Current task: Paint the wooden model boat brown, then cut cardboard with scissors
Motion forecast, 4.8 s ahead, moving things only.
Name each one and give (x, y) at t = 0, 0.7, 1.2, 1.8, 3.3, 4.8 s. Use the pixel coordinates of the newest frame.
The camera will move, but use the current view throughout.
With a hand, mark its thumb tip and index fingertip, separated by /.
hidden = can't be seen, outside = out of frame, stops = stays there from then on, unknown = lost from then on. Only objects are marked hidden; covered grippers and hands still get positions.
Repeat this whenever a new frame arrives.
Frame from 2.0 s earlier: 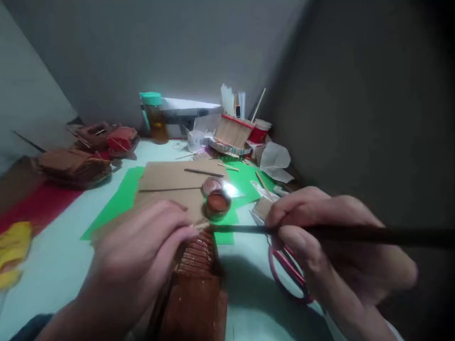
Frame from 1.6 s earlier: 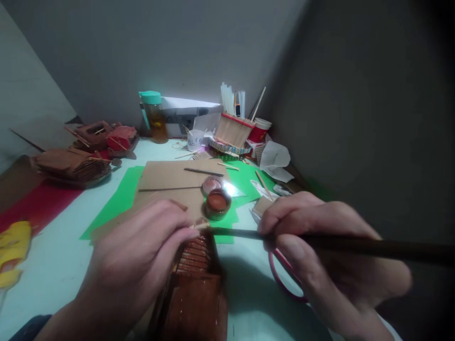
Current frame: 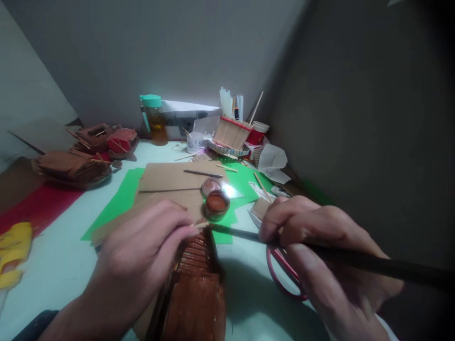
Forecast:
brown model boat: (192, 298) (196, 294) (191, 288) (166, 311) (154, 309) (108, 302)
long dark paintbrush: (334, 255) (353, 225) (379, 223) (355, 234) (327, 258) (344, 220)
left hand: (192, 228)/(195, 230) (192, 227)/(192, 230) (176, 215)/(182, 220) (149, 220)/(152, 228) (146, 217)/(150, 226) (116, 194)/(110, 192)
right hand: (278, 240)/(284, 257) (307, 218)/(306, 234) (311, 216)/(310, 235) (361, 207)/(364, 223) (287, 238)/(284, 254) (336, 200)/(321, 212)

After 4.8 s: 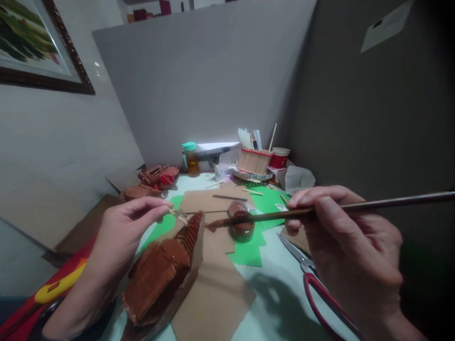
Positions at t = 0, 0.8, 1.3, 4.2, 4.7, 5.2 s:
brown model boat: (164, 279) (157, 279) (154, 278) hidden (166, 264) (163, 271)
long dark paintbrush: (323, 210) (312, 229) (298, 221) (301, 197) (328, 189) (290, 224)
left hand: (172, 205)/(168, 204) (171, 205)/(165, 204) (162, 204)/(159, 208) unknown
right hand: (316, 197)/(305, 205) (278, 222)/(268, 231) (288, 212)/(279, 219) (278, 190)/(281, 207) (311, 178)/(311, 190) (301, 211)/(290, 220)

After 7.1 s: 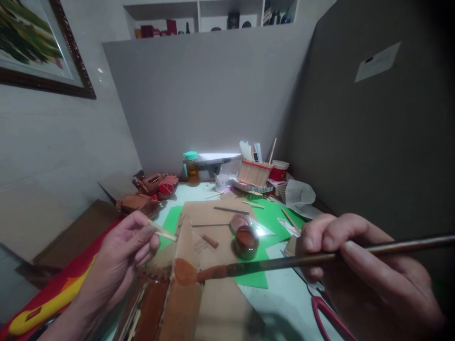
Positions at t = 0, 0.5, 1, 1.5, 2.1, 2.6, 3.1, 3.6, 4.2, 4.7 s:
brown model boat: hidden (172, 302) (172, 303) (173, 302) (173, 295) (174, 295) (174, 293) stops
long dark paintbrush: (323, 258) (326, 258) (321, 257) (320, 258) (322, 261) (325, 263) (326, 258) (333, 255) (332, 254) (331, 259)
right hand: (338, 236)/(331, 250) (319, 242)/(315, 256) (329, 243)/(321, 254) (335, 247)/(324, 258) unknown

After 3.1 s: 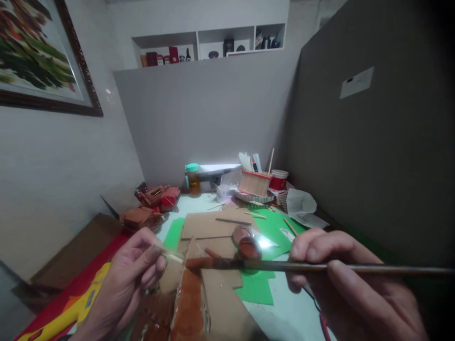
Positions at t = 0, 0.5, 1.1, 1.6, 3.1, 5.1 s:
long dark paintbrush: (320, 268) (327, 265) (325, 264) (325, 269) (326, 266) (303, 283)

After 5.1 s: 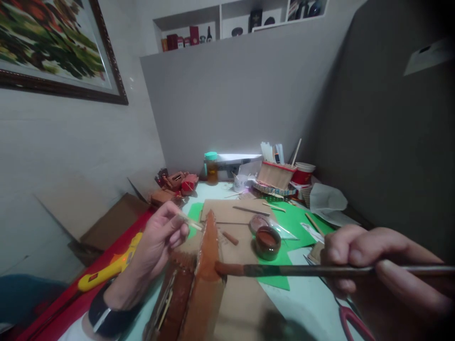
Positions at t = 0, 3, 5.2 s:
long dark paintbrush: (338, 271) (361, 245) (322, 241)
right hand: (367, 250)/(359, 265) (348, 229)/(355, 244) (326, 220)/(326, 237)

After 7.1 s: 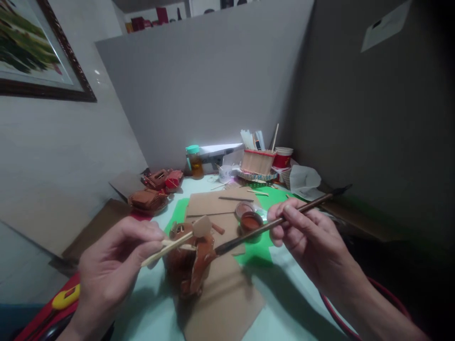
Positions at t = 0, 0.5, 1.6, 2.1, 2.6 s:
brown model boat: (191, 260) (186, 262) (185, 259) (178, 250) (177, 249)
long dark paintbrush: (281, 221) (266, 237) (283, 213) (280, 220) (279, 222)
left hand: (155, 238)/(154, 242) (155, 235)/(156, 243) (155, 232)/(151, 239) (139, 223)/(132, 225) (132, 222)/(127, 227)
right hand: (284, 204)/(279, 215) (290, 219)/(284, 224) (293, 201)/(297, 207) (298, 203)/(303, 215) (288, 211)/(284, 218)

